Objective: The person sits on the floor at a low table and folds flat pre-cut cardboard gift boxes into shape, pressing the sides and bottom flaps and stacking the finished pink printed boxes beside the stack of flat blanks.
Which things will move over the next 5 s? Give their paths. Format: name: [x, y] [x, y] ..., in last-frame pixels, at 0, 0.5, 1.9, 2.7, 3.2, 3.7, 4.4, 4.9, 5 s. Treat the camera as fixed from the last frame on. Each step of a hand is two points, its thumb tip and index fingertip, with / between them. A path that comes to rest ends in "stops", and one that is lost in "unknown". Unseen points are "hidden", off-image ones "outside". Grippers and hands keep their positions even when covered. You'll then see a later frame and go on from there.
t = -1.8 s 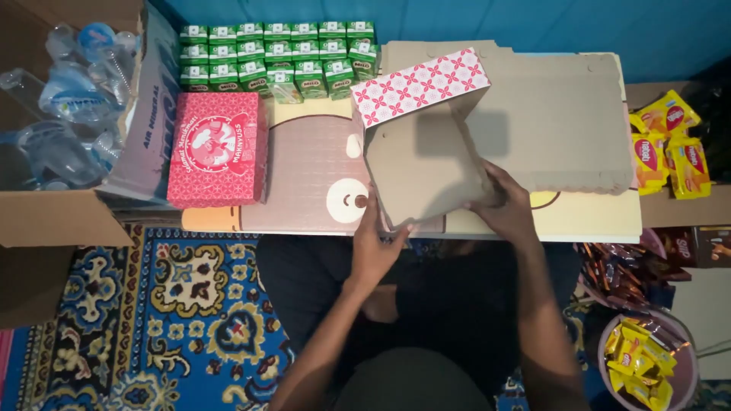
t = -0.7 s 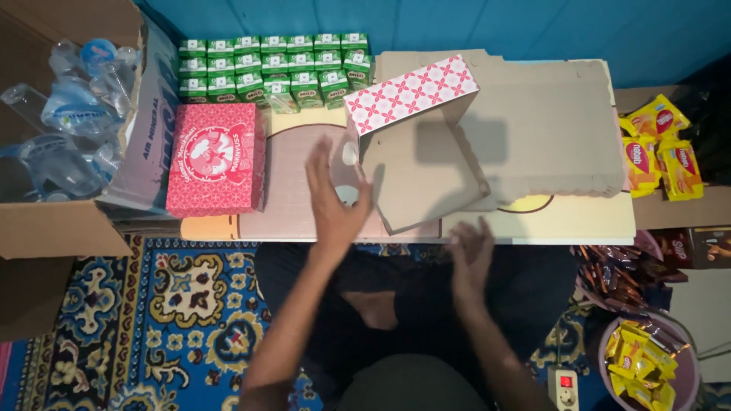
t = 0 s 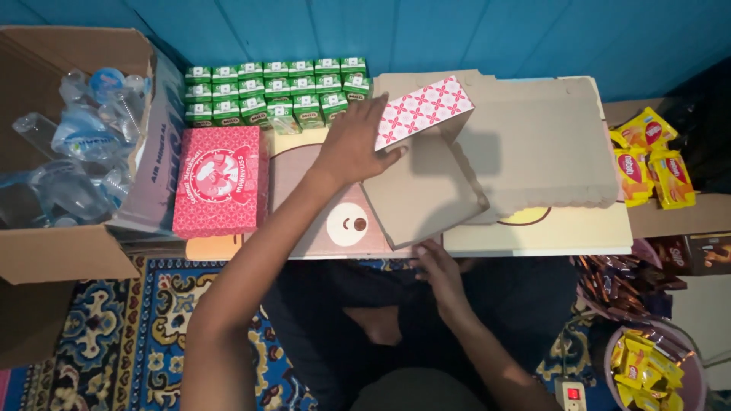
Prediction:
pink printed gift box: [425, 162] [438, 160] [448, 145] [446, 134] [447, 136] [451, 146] [451, 162] stops
left hand: [400, 155]/[385, 96] [402, 151]/[379, 100] [393, 147]/[375, 108] [382, 133]/[381, 118] [382, 132]/[381, 123] [383, 142]/[386, 124] [385, 146]/[397, 128] [374, 170]/[376, 138] [377, 184]/[370, 161]
right hand: [421, 249]/[422, 240] [445, 240]/[447, 233] [506, 115]/[546, 58] [501, 128]/[498, 126] [502, 130]/[498, 128] [503, 135]/[501, 138] [491, 157]/[495, 124] [523, 152]/[521, 127] [524, 162]/[522, 145]

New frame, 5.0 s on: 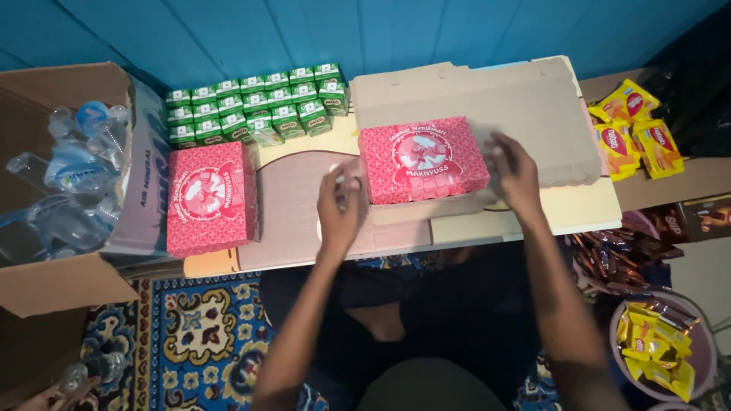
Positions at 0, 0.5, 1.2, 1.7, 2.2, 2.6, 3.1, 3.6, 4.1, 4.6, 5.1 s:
left hand: [355, 188]/[346, 167] [362, 196]/[362, 196] [374, 194]/[364, 201] [377, 199]/[365, 204] [375, 195]/[367, 201] [374, 195]/[367, 204] [374, 194]/[368, 205] [373, 195]/[368, 205] [375, 197]/[363, 197] [377, 204]/[363, 197] [385, 181]/[351, 155]
right hand: [498, 151]/[495, 135] [487, 185]/[480, 177] [484, 188]/[477, 184] [486, 188]/[480, 182] [486, 189]/[480, 182] [486, 191]/[479, 184] [485, 191]/[478, 187] [485, 191]/[479, 185] [483, 195]/[478, 184] [464, 188]/[472, 175] [462, 164]/[471, 138]

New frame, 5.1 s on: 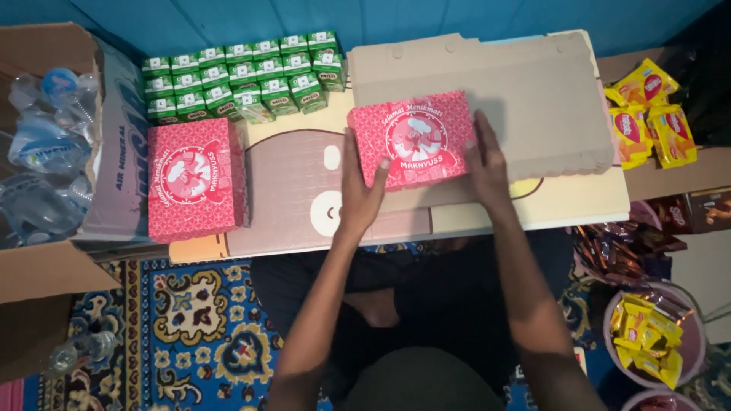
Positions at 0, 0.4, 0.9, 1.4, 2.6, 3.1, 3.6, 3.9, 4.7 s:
pink printed gift box: [413, 140] [416, 142] [410, 147] [358, 181] [184, 147] [179, 145] [161, 148] [163, 159] [163, 159]
left hand: [387, 160]/[350, 130] [393, 163]/[352, 132] [376, 175]/[336, 136] [327, 244]/[275, 222] [274, 261]/[245, 246] [272, 261]/[243, 247] [275, 258]/[245, 244] [277, 259]/[251, 244] [315, 280]/[311, 269]
right hand: [468, 144]/[478, 117] [451, 149]/[472, 115] [463, 156]/[480, 120] [383, 220]/[394, 185] [211, 145]/[225, 127] [212, 156]/[211, 136] [194, 152]/[203, 121] [227, 153]/[241, 129] [411, 269]/[406, 266]

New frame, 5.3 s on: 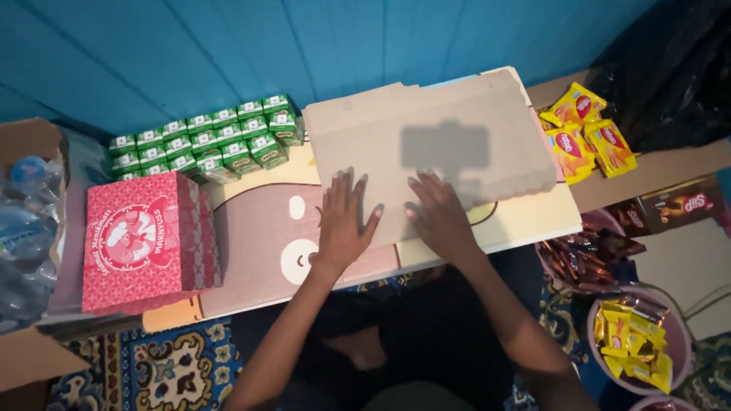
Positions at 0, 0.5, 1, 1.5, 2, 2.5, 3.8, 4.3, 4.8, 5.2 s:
stack of flat cardboard box blanks: [432, 154] [432, 154] [432, 154] [432, 154] [432, 154] [432, 153] [468, 133] [490, 103] [476, 147] [433, 165]
left hand: [382, 209]/[364, 178] [386, 212]/[366, 178] [396, 243]/[377, 192] [378, 252]/[376, 225] [378, 247]/[377, 222] [361, 229]/[367, 220] [362, 171]/[360, 142] [391, 165]/[396, 157] [388, 191]/[380, 182] [356, 185]/[349, 174]
right hand: [407, 209]/[408, 179] [389, 216]/[397, 177] [405, 247]/[401, 202] [411, 247]/[403, 208] [410, 234]/[406, 210] [411, 231]/[407, 206] [471, 160]/[459, 148] [600, 86]/[582, 58] [470, 83]/[455, 62] [398, 109]/[391, 79]

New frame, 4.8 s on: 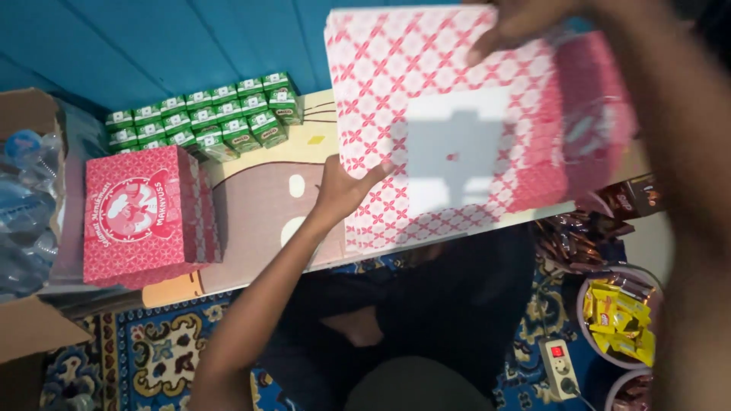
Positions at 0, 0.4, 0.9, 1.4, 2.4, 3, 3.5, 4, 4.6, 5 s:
stack of flat cardboard box blanks: [474, 128] [430, 147] [434, 150] [433, 148] [434, 156] stops
left hand: [387, 167]/[379, 160] [354, 164]/[347, 154] [348, 162]/[323, 160] [369, 164]/[333, 140] [418, 169]/[392, 132] [410, 146]/[388, 112] [410, 147]/[387, 117] [400, 231]/[396, 193] [382, 246]/[385, 225] [376, 224]/[382, 213]
right hand: [469, 62]/[455, 42] [397, 90]/[391, 60] [404, 98]/[403, 73] [516, 128]/[539, 107] [452, 156]/[468, 123] [445, 125]/[460, 92] [436, 127]/[451, 97] [431, 219]/[428, 177] [441, 243]/[439, 208] [473, 204]/[473, 186]

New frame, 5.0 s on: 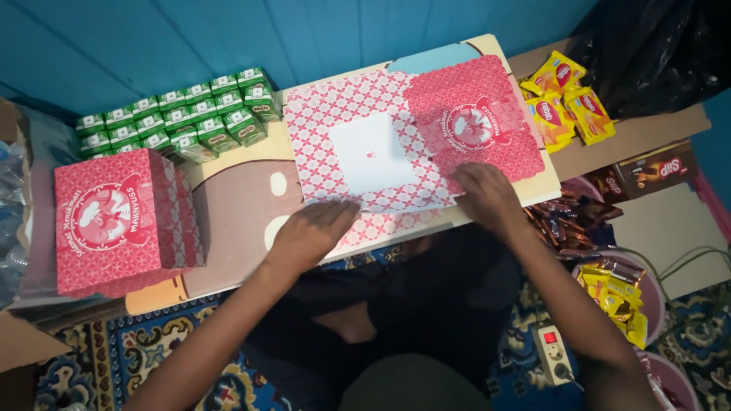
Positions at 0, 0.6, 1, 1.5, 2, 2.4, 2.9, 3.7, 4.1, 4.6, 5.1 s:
single flat pink printed box blank: [413, 139] [419, 129] [381, 67] [427, 155] [422, 173] [422, 171] [423, 149] stops
left hand: [351, 218]/[357, 206] [325, 200]/[325, 188] [238, 34]/outside [295, 103]/[262, 74] [375, 169]/[353, 139] [376, 172]/[353, 140] [372, 223]/[353, 187] [363, 252]/[356, 223] [363, 252]/[355, 224] [360, 247]/[354, 220] [341, 229]/[349, 218]
right hand: [455, 192]/[453, 174] [475, 148]/[472, 134] unknown

